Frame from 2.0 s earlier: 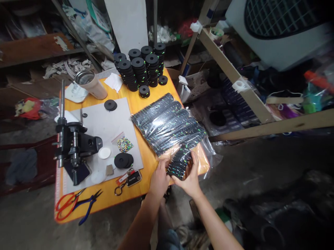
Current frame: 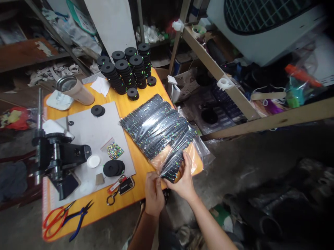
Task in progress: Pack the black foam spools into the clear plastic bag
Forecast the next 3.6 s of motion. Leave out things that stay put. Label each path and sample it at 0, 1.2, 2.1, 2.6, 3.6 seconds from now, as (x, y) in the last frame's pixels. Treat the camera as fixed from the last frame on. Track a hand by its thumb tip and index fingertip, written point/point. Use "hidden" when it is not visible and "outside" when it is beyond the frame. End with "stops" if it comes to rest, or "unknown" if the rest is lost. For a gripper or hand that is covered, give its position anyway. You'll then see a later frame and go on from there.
stack of black foam spools: (173, 165) (172, 163) (165, 160) (161, 156) (155, 153)
left hand: (157, 178)/(160, 180) (160, 184)/(161, 186) (157, 189)/(158, 176) (154, 186)/(156, 172) (149, 191)/(153, 178)
right hand: (166, 176)/(185, 153) (162, 175)/(186, 155) (156, 172)/(180, 155) (155, 171)/(176, 154) (152, 170)/(147, 169)

